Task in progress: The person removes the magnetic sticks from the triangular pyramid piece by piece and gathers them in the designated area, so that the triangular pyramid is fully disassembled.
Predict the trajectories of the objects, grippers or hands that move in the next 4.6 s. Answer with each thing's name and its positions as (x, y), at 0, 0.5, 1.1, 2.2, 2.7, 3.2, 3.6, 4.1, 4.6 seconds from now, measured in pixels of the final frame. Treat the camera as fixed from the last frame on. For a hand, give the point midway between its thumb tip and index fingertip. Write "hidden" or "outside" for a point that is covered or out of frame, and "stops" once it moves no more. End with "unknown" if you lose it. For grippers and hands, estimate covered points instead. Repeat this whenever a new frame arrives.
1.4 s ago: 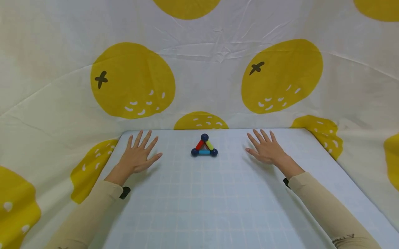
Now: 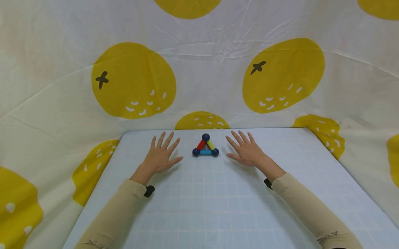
dark blue magnetic ball: (206, 138) (206, 138) (206, 138) (203, 135) (191, 138) (186, 149) (185, 153) stops
dark blue magnetic ball: (196, 152) (196, 152) (196, 152) (196, 152) (199, 158) (201, 161) stops
red magnetic stick: hidden hidden hidden hidden (198, 141) (194, 147) (194, 150) stops
red magnetic stick: (201, 145) (201, 145) (201, 145) (201, 146) (195, 148) (193, 155) (193, 158) stops
yellow magnetic stick: (211, 145) (211, 145) (211, 145) (211, 143) (219, 144) (224, 146) (226, 150) (227, 153) (226, 154)
left hand: (178, 149) (186, 148) (196, 140) (203, 135) (191, 137) (184, 148) (183, 153) stops
right hand: (227, 147) (219, 147) (212, 145) (209, 146) (216, 147) (222, 149) (226, 152) stops

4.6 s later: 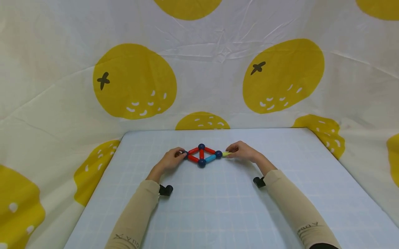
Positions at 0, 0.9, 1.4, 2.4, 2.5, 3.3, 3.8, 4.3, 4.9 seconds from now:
right hand: (226, 154) (199, 149) (192, 152) (191, 154) (190, 154) (197, 154) (194, 162) (194, 166) (194, 166)

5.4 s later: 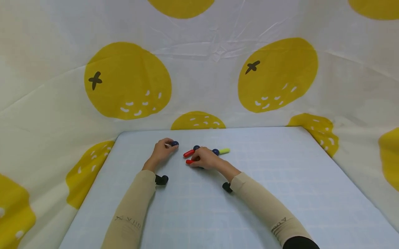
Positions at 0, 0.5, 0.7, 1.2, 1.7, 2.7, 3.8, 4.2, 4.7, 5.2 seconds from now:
red magnetic stick: (189, 154) (189, 154) (189, 154) (189, 154) (189, 154) (190, 153) (169, 155) (156, 156) (153, 156) (153, 156)
left hand: (174, 145) (174, 142) (173, 143) (170, 147) (181, 154) (187, 157) (165, 158) (153, 159) (149, 159) (148, 160)
right hand: (189, 166) (189, 166) (190, 165) (197, 156) (198, 147) (195, 149) (195, 150) (195, 150) (195, 150) (200, 148)

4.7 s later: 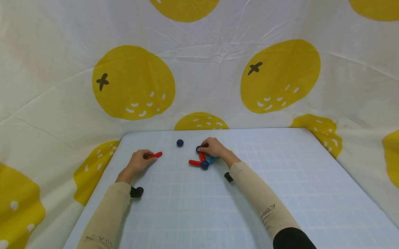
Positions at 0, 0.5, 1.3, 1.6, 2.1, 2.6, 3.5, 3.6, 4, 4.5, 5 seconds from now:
red magnetic stick: (195, 163) (195, 163) (195, 163) (195, 163) (195, 163) (193, 164) (158, 164) (157, 164) stops
left hand: (153, 159) (151, 159) (182, 161) (190, 164) (193, 166) (191, 167) (155, 168) (154, 168) (152, 169) (150, 170) (148, 169)
right hand: (198, 150) (203, 148) (203, 164) (203, 166) (202, 166) (202, 166) (202, 166) (202, 166) (202, 166) (202, 165) (206, 163)

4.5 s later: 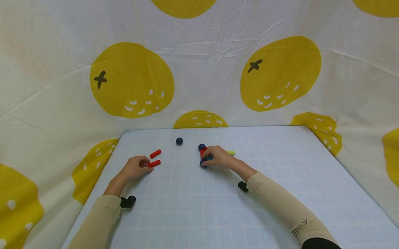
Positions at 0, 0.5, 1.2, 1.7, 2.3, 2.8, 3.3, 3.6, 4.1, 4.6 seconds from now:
dark blue magnetic ball: (204, 163) (204, 164) (204, 164) (203, 162) (201, 161) (201, 162) (201, 161) (202, 161) (202, 163) (178, 150)
left hand: (149, 168) (147, 167) (187, 167) (203, 165) (201, 164) (201, 163) (201, 163) (202, 164) (202, 166) (177, 152)
right hand: (201, 164) (205, 162) (211, 161) (209, 162) (209, 163) (206, 158) (200, 157) stops

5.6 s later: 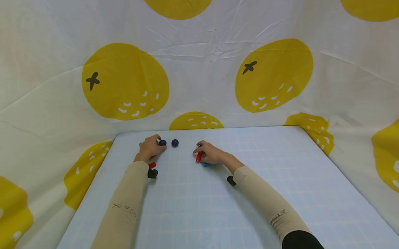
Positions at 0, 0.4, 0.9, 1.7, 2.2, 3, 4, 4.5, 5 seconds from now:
red magnetic stick: (199, 157) (199, 158) (199, 158) (199, 158) (198, 156) (198, 157) (166, 156) (165, 156) hidden
left hand: (161, 144) (158, 143) (175, 156) (196, 163) (197, 161) (196, 161) (162, 160) (161, 159) (183, 158)
right hand: (196, 158) (199, 151) (201, 148) (199, 149) (199, 149) (199, 149) (199, 149) (204, 149) (207, 155)

